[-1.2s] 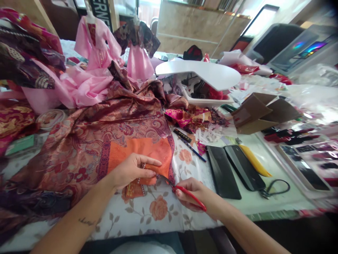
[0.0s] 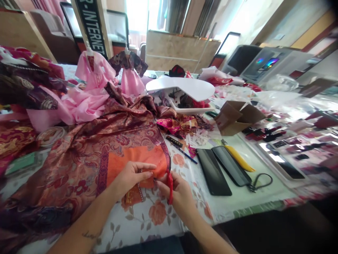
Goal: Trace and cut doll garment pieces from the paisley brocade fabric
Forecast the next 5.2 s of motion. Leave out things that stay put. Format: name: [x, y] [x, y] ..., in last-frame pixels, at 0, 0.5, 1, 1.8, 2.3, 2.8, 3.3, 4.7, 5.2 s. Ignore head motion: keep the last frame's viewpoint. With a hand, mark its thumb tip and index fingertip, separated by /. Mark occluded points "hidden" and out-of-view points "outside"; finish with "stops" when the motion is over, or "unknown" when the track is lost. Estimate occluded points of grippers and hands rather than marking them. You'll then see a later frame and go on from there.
red-handled scissors: [170, 181] [167, 177] [192, 177] [199, 131] [188, 146] [203, 130] [187, 160] [183, 162] [183, 162]
orange doll garment piece: [137, 165] [136, 165] [136, 164] [135, 163] [135, 165] [135, 164] [133, 165] [136, 166] [128, 169]
left hand: [155, 174]/[156, 168] [156, 175]/[157, 168] [153, 171]/[154, 164] [152, 170]/[151, 163] [153, 171]/[152, 164] [151, 169]/[151, 162] [149, 165]/[149, 161] [154, 175]/[152, 159] [144, 222]/[155, 213]
right hand: [154, 184]/[162, 185] [152, 179]/[162, 182] [173, 182]/[182, 182] [190, 131]/[197, 135] [185, 151]/[186, 150] [192, 137]/[196, 139] [185, 160]/[188, 163] [169, 172]/[162, 155] [180, 176]/[173, 168]

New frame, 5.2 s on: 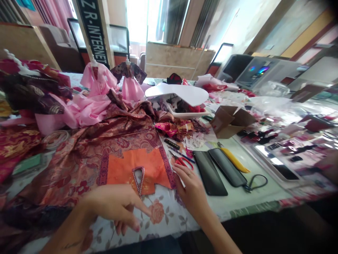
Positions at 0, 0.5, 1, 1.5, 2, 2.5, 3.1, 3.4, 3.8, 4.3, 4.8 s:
left hand: [142, 217]/[153, 210] [103, 169]/[101, 154] [92, 164]/[94, 150] [137, 179]/[143, 165] [139, 190]/[143, 167] [148, 195]/[155, 176] [148, 200]/[157, 180] [150, 187]/[158, 171] [163, 184]/[166, 167] [163, 184]/[166, 167] [148, 169]/[149, 154]
right hand: [177, 175]/[170, 168] [164, 179]/[162, 167] [153, 188]/[153, 168] [150, 190]/[148, 170] [160, 187]/[155, 172] [165, 185]/[159, 172] [162, 209]/[154, 188] [177, 198]/[169, 182] [173, 184]/[170, 182] [172, 185]/[171, 188] [176, 185]/[175, 188]

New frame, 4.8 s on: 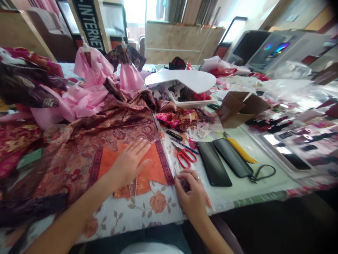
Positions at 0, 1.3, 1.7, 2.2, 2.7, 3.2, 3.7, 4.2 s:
left hand: [149, 161]/[150, 146] [127, 177]/[124, 155] [126, 178]/[123, 154] [131, 186]/[130, 160] [130, 186]/[129, 159] [141, 177]/[140, 153] [148, 183]/[147, 156] [148, 184]/[147, 156]
right hand: [178, 177]/[178, 179] [131, 177]/[132, 152] [132, 176]/[133, 152] [131, 184]/[131, 158] [131, 184]/[131, 159] [142, 172]/[143, 152] [145, 171]/[146, 151] [145, 172]/[146, 152]

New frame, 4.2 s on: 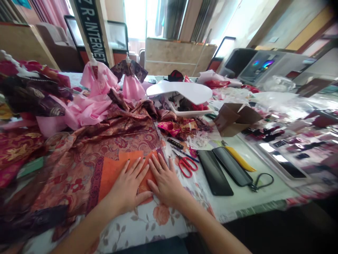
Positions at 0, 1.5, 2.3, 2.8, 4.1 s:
orange doll garment piece: [130, 171] [130, 171] [130, 171] [130, 171] [116, 202]
paisley brocade fabric: [99, 144] [99, 144] [99, 144] [99, 144] [118, 144]
left hand: [151, 193]/[149, 165] [149, 181]/[150, 161] [150, 184]/[151, 163] [149, 183]/[149, 160] [93, 138]/[92, 131]
right hand: [148, 181]/[148, 160] [152, 175]/[151, 159] [166, 164]/[165, 160] [162, 157]/[163, 153] [148, 184]/[141, 182]

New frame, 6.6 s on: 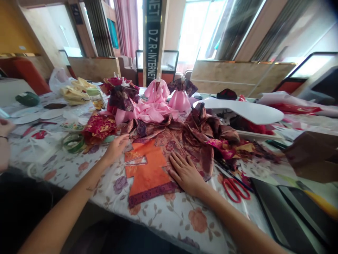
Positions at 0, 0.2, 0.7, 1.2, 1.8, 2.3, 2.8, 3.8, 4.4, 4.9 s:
left hand: [129, 139]/[130, 135] [126, 145]/[126, 142] [138, 146]/[135, 138] unknown
right hand: [169, 171]/[169, 157] [170, 173]/[169, 158] [172, 172]/[169, 158] [170, 169]/[169, 156] [170, 165]/[169, 153] [169, 174]/[167, 163] [166, 155]/[163, 150] [154, 148]/[154, 142] [155, 147]/[157, 141] [155, 148]/[159, 139]

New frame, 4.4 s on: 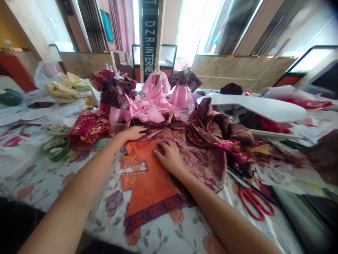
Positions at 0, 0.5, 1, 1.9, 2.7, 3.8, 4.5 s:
left hand: [144, 133]/[148, 131] [140, 127]/[140, 124] [165, 136]/[163, 130] [163, 135]/[165, 129] [149, 180]/[152, 154] [148, 164]/[152, 150] [161, 245]/[177, 205]
right hand: [155, 150]/[157, 143] [155, 152]/[159, 141] [157, 153]/[164, 142] [156, 157]/[163, 142] [153, 169]/[152, 152] [152, 169]/[154, 151] [154, 169]/[155, 151]

